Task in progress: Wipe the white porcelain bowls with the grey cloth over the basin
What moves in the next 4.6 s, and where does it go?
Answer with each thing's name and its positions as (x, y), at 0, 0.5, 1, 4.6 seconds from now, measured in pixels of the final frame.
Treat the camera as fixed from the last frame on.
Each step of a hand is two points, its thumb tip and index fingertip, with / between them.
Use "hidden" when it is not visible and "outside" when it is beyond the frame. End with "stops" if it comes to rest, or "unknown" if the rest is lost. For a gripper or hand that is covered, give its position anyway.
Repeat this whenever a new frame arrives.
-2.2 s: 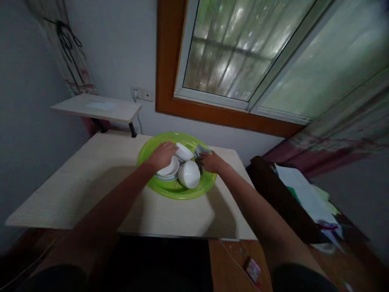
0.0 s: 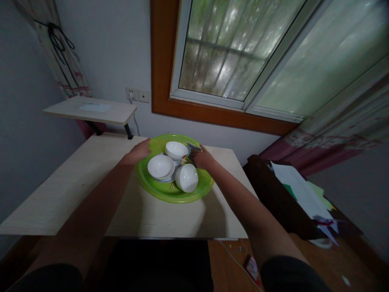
grey cloth: (193, 151) (203, 164) (204, 160) (192, 152)
right hand: (195, 161)/(191, 160) (202, 170)/(204, 172) (202, 170)/(204, 171) (197, 140)/(200, 148)

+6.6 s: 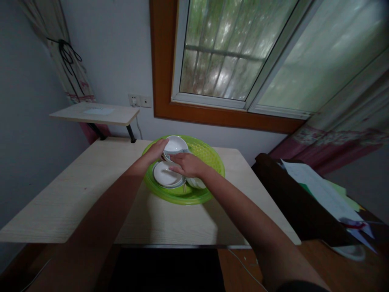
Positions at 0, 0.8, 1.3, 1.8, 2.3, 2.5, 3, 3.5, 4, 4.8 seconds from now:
grey cloth: (174, 154) (171, 152) (173, 150) (175, 149) (171, 152) (176, 148) (172, 150) (175, 150) stops
right hand: (170, 169)/(167, 159) (169, 166)/(176, 160) (168, 172)/(167, 153) (171, 163)/(178, 158) (167, 172)/(165, 154) (169, 166)/(172, 147) (172, 166)/(173, 160) (169, 168)/(169, 150) (175, 160)/(177, 155) (171, 166)/(169, 151)

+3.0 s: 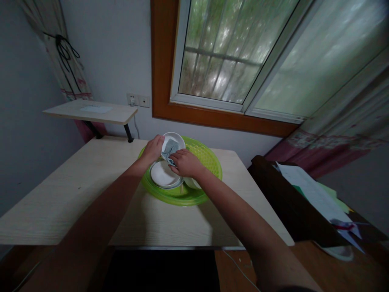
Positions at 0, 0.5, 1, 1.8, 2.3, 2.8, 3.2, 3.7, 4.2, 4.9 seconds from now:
right hand: (169, 167)/(171, 160) (167, 168)/(167, 150) (173, 160)/(174, 156) (169, 166)/(166, 151) (171, 163)/(172, 152) (167, 169)/(166, 154) (172, 164)/(175, 153) (170, 168)/(165, 160) (171, 159)/(169, 148) (168, 166)/(166, 158)

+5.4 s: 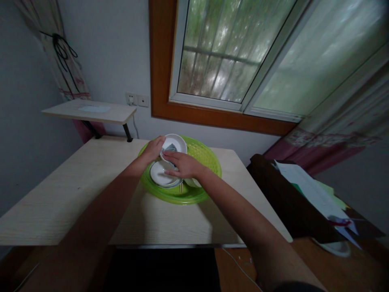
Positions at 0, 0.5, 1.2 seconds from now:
right hand: (166, 175)/(162, 157) (168, 165)/(171, 150) (166, 171)/(164, 155)

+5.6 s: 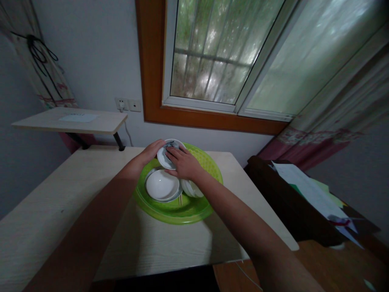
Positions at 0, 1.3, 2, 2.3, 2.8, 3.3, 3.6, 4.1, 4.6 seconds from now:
grey cloth: (171, 149) (170, 151) (165, 156) (171, 152) (168, 159) (170, 154) (169, 153) (165, 157) (163, 156)
right hand: (165, 172)/(165, 154) (163, 171)/(166, 152) (166, 172)/(162, 165) (165, 173)/(165, 154) (166, 172)/(170, 166) (165, 174)/(162, 157) (164, 173)/(169, 155) (164, 172)/(168, 166) (166, 165)/(166, 166)

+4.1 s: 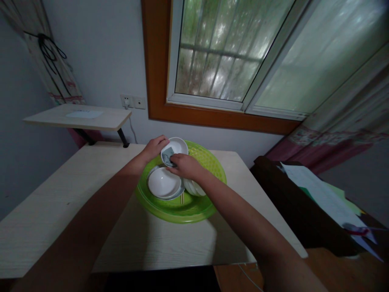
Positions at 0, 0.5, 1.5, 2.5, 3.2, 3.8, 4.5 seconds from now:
grey cloth: (168, 155) (165, 154) (163, 154) (165, 153) (175, 156) (171, 156) (176, 150)
right hand: (167, 170)/(171, 164) (168, 162)/(169, 164) (166, 164)/(162, 156) (166, 162)/(162, 159) (174, 164)/(177, 164) (173, 164)/(172, 163) (178, 159)/(178, 154)

